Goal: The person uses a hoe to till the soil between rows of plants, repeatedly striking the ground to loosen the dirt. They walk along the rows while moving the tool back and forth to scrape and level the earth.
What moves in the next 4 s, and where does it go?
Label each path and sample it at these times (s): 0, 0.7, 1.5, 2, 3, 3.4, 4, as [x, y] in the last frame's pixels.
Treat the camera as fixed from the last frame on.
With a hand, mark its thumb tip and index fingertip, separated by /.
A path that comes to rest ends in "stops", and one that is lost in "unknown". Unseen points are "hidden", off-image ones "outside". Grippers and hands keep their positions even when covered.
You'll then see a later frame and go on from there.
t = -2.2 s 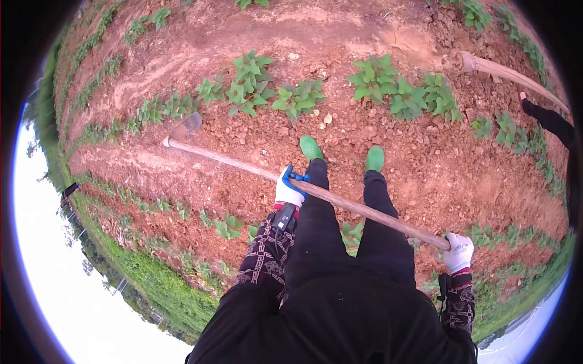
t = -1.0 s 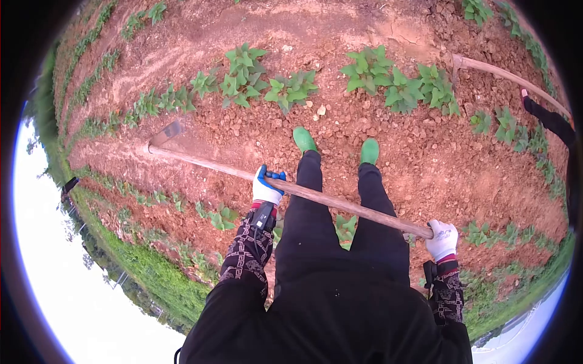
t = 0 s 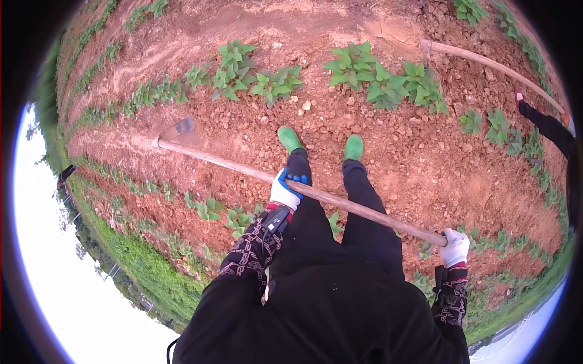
long wooden-handled hoe with flat metal blade: [287, 184] [342, 175] [320, 172] [319, 172] [297, 164] [279, 154] [175, 157]
left hand: [286, 167]/[287, 177] [349, 159]/[349, 169] [297, 147]/[299, 156] [285, 140]/[288, 148] [282, 142]/[283, 147] [280, 141]/[282, 145] [164, 148]/[167, 152]
right hand: [443, 244]/[447, 237] [505, 262]/[509, 256] [469, 251]/[473, 245] [474, 255]/[479, 250] [469, 257]/[473, 249] [471, 243]/[474, 237] [318, 174]/[321, 168]

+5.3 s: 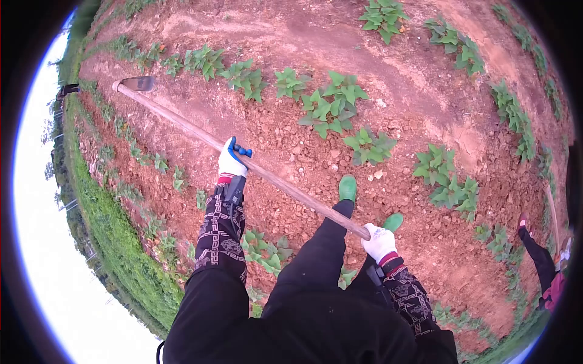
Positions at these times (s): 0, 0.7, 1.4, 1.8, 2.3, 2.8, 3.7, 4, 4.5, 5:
long wooden-handled hoe with flat metal blade: [241, 157] [291, 172] [281, 169] [302, 182] [228, 163] [277, 175] [272, 174] [316, 187] [284, 192] [343, 216]
left hand: [234, 138]/[234, 148] [296, 160]/[295, 168] [275, 150]/[275, 158] [308, 169]/[305, 177] [221, 145]/[221, 154] [273, 156]/[271, 165] [258, 153]/[258, 162] [305, 165]/[305, 175] [277, 172]/[277, 182] [318, 185]/[319, 196]
right hand: [365, 238]/[367, 232] [397, 281]/[401, 273] [382, 270]/[387, 263] [400, 292]/[406, 287] [345, 239]/[348, 233] [368, 272]/[373, 267] [381, 254]/[385, 247] [431, 281]/[435, 274] [408, 262]/[410, 255] [425, 302]/[428, 296]

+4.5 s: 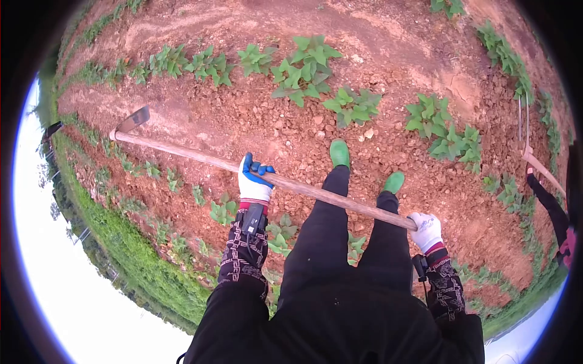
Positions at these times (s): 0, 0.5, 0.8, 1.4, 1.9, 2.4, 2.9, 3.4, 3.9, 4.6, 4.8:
long wooden-handled hoe with flat metal blade: [257, 174] [326, 188] [336, 193] [250, 193] [358, 189] [311, 200] [309, 209] [356, 200] [260, 182] [309, 177] [309, 181]
left hand: [247, 154]/[249, 165] [297, 158]/[300, 169] [319, 165]/[318, 178] [234, 170]/[235, 185] [346, 164]/[345, 175] [313, 181]/[311, 196] [284, 178]/[288, 188] [343, 175]/[344, 183] [237, 159]/[239, 171] [292, 149]/[291, 161] [294, 157]/[292, 169]
right hand: [411, 228]/[411, 220] [433, 272]/[436, 266] [447, 278]/[451, 270] [406, 228]/[407, 220] [456, 279]/[460, 273] [439, 263]/[442, 255] [421, 269]/[424, 262] [473, 278]/[476, 273] [412, 229]/[412, 220] [457, 273]/[460, 266] [454, 262]/[456, 254]

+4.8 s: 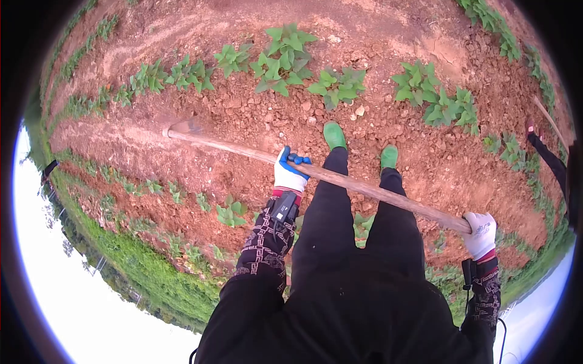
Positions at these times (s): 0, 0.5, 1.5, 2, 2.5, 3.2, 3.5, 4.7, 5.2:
long wooden-handled hoe with flat metal blade: [303, 168] [294, 195] [360, 208] [418, 209] [437, 214] [330, 209] [364, 203] [295, 300] [285, 320]
left hand: [285, 147]/[286, 160] [253, 166]/[258, 175] [336, 185]/[337, 198] [378, 177]/[381, 189] [417, 187]/[414, 200] [294, 177]/[296, 190] [337, 173]/[339, 185] [282, 215]/[292, 219] [295, 240]/[296, 240]
right hand: [465, 229]/[466, 221] [418, 234]/[421, 225] [467, 229]/[468, 222] [500, 261]/[502, 257] [530, 259]/[534, 250] [442, 248]/[445, 242] [486, 256]/[489, 253] outside outside

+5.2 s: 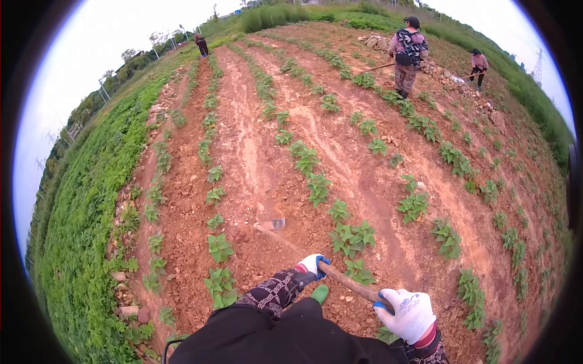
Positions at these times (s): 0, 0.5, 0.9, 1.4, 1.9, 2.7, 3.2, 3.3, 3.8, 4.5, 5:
long wooden-handled hoe with flat metal blade: [321, 265] [332, 270] [334, 282] [324, 282] [324, 283] [320, 275] [284, 245] [267, 231] [275, 238] [277, 234] [293, 257]
left hand: [326, 266]/[326, 267] [324, 258]/[327, 262] [322, 258]/[320, 261] [318, 261]/[316, 263] [318, 261]/[316, 263] [319, 264]/[319, 266] [290, 234]/[288, 238] [275, 224]/[272, 229] [281, 222]/[279, 228] [277, 218]/[277, 223] [286, 216]/[285, 222]
right hand: [378, 306]/[388, 300] [392, 306]/[397, 302] [384, 320]/[389, 314] [374, 329]/[380, 322] [375, 330]/[379, 323] [438, 342]/[449, 324] unknown

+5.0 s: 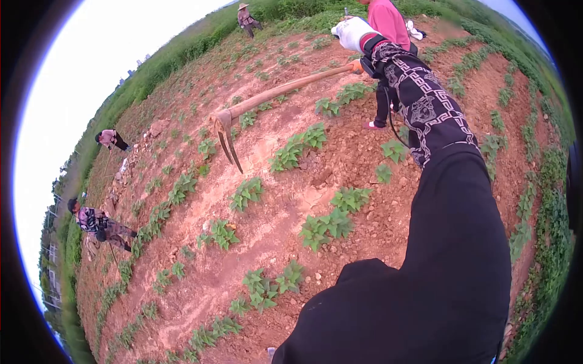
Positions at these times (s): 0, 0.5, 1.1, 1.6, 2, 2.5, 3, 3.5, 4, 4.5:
long wooden-handled hoe with flat metal blade: [271, 353] [269, 359] outside [264, 350] [258, 344] [261, 348] [271, 340] [282, 350] [295, 346] outside

